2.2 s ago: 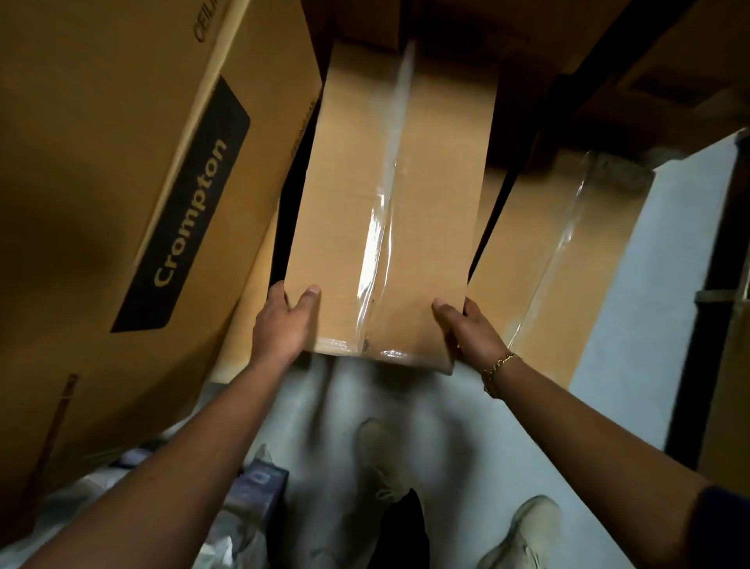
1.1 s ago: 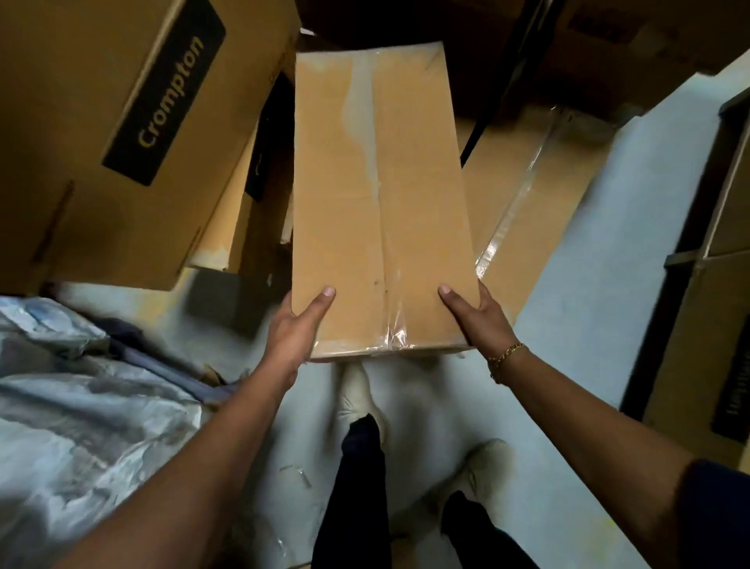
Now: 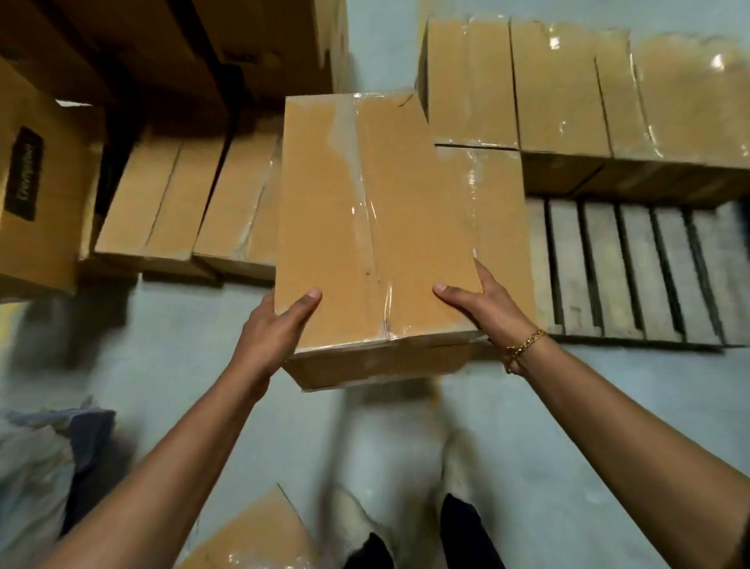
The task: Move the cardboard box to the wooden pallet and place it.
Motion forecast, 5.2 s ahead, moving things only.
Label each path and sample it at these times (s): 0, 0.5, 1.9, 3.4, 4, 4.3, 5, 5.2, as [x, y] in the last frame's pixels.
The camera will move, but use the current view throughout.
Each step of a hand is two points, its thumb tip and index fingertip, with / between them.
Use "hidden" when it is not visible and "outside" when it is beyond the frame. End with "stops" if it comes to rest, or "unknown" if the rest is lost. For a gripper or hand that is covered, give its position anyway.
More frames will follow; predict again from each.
cardboard box with wide pale tape patch: [373, 229] [668, 308] [601, 309] [588, 279] [587, 269] stops
left hand: [313, 286]/[299, 283] [657, 372]/[590, 349] [575, 363]/[546, 351] [567, 356]/[540, 314] [564, 344]/[540, 304] stops
right hand: [435, 286]/[462, 256] outside/[749, 361] [642, 368]/[654, 350] [628, 334]/[640, 319] [627, 323]/[641, 309] stops

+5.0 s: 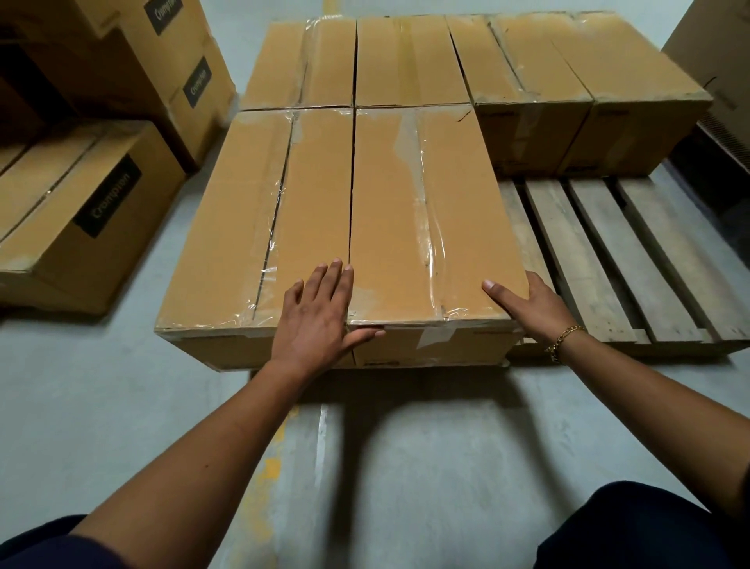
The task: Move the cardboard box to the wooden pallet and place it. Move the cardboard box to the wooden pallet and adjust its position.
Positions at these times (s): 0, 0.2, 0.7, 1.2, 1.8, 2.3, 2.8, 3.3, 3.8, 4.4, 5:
cardboard box with wide pale tape patch: [427, 216] [423, 218] [415, 186] stops
left hand: [381, 325]/[344, 266] [381, 326]/[343, 265] [322, 193]/[284, 132] unknown
right hand: [488, 281]/[516, 270] [484, 280]/[524, 271] [499, 207]/[528, 152] unknown

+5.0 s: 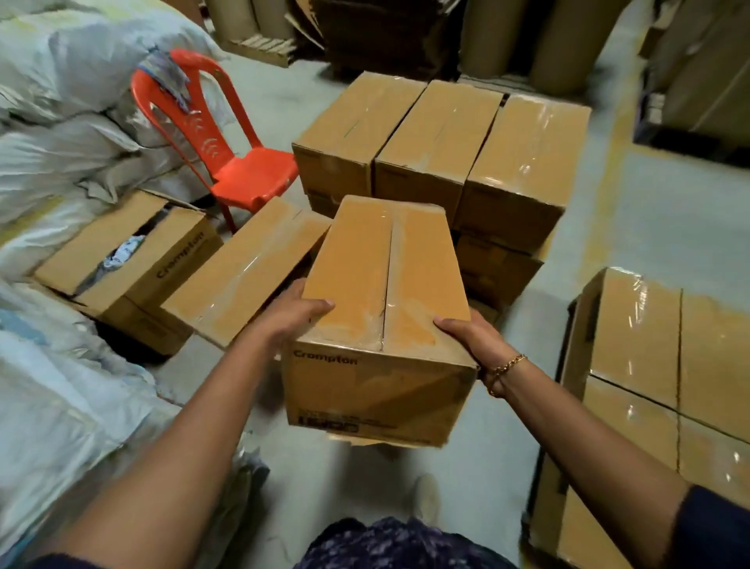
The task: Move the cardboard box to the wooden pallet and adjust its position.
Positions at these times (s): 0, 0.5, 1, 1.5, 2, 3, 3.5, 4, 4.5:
Crompton cardboard box with loose bottom tape: [384, 311] [511, 460] outside outside outside outside outside outside outside
left hand: [334, 300]/[318, 279] [467, 446]/[461, 426] outside outside outside outside outside outside outside
right hand: [431, 318]/[440, 310] [596, 527]/[606, 513] outside outside outside outside outside outside outside

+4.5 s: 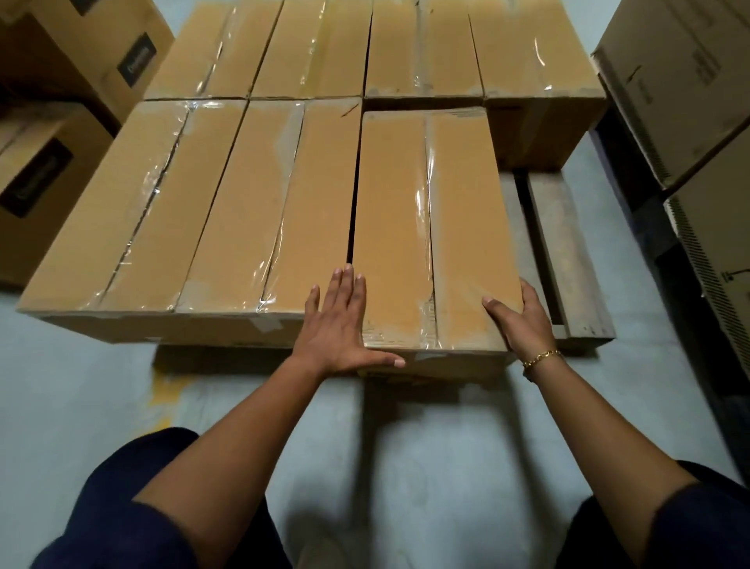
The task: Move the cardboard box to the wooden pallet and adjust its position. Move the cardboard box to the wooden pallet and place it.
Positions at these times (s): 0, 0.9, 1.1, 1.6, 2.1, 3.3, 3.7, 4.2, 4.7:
Crompton cardboard box with loose bottom tape: [432, 232] [427, 217] [429, 215] [428, 215] [427, 214] [428, 190] stops
left hand: [403, 356]/[357, 271] [389, 329]/[351, 262] [391, 326]/[353, 259] [382, 327]/[349, 259] [381, 326]/[350, 260] [268, 127]/[214, 49] unknown
right hand: [482, 296]/[513, 278] [457, 318]/[508, 260] [461, 333]/[514, 261] [475, 340]/[514, 257] [472, 338]/[514, 255] [455, 153]/[500, 49] unknown

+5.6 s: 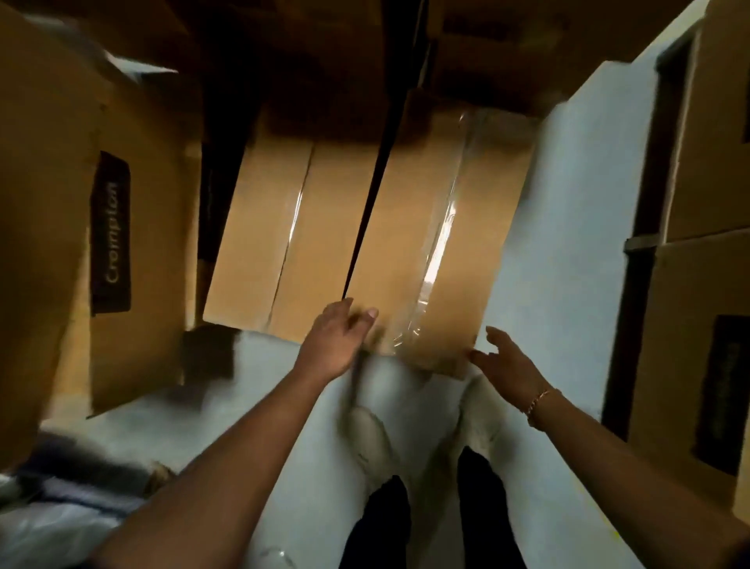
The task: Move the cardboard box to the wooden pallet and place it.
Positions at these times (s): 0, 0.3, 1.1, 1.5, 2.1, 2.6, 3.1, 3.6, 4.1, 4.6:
Crompton cardboard box with clear tape: [443, 235] [443, 235] [436, 254] [458, 260] outside hidden hidden hidden hidden outside
left hand: [372, 311]/[349, 299] [372, 293]/[349, 282] [385, 302]/[367, 301] [400, 309]/[369, 302] unknown
right hand: [464, 347]/[484, 325] [466, 334]/[480, 323] [456, 332]/[466, 326] [506, 350]/[515, 345] unknown

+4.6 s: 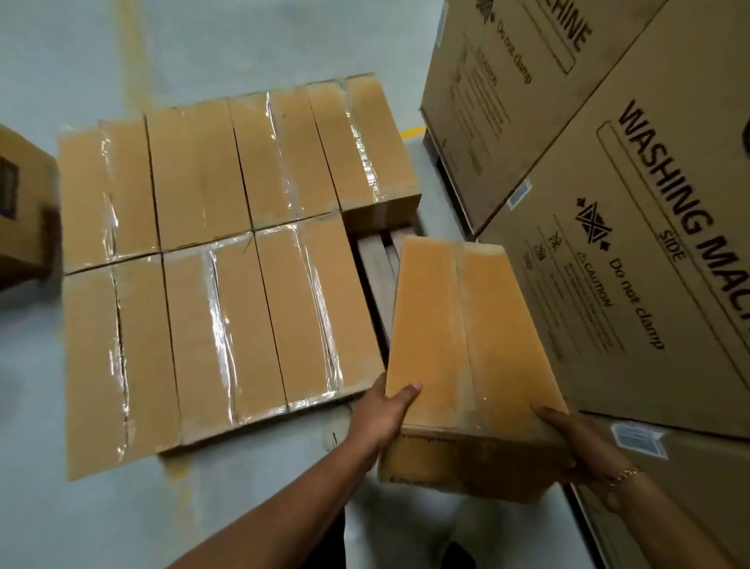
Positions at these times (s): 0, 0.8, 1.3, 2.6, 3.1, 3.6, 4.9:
Crompton cardboard box with clear tape: [471, 358] [439, 336] [425, 333] [421, 323] [420, 315] [418, 311] [427, 336]
left hand: [420, 382]/[406, 375] [419, 391]/[403, 382] [410, 392]/[395, 390] [414, 398]/[382, 364] [407, 386]/[380, 362] [405, 381]/[378, 356] [398, 398]/[358, 365]
right hand: [529, 408]/[533, 416] [483, 382]/[487, 360] [469, 363]/[470, 351] [462, 386]/[471, 333] [458, 371]/[469, 325] [453, 369]/[468, 319] [451, 366]/[457, 317]

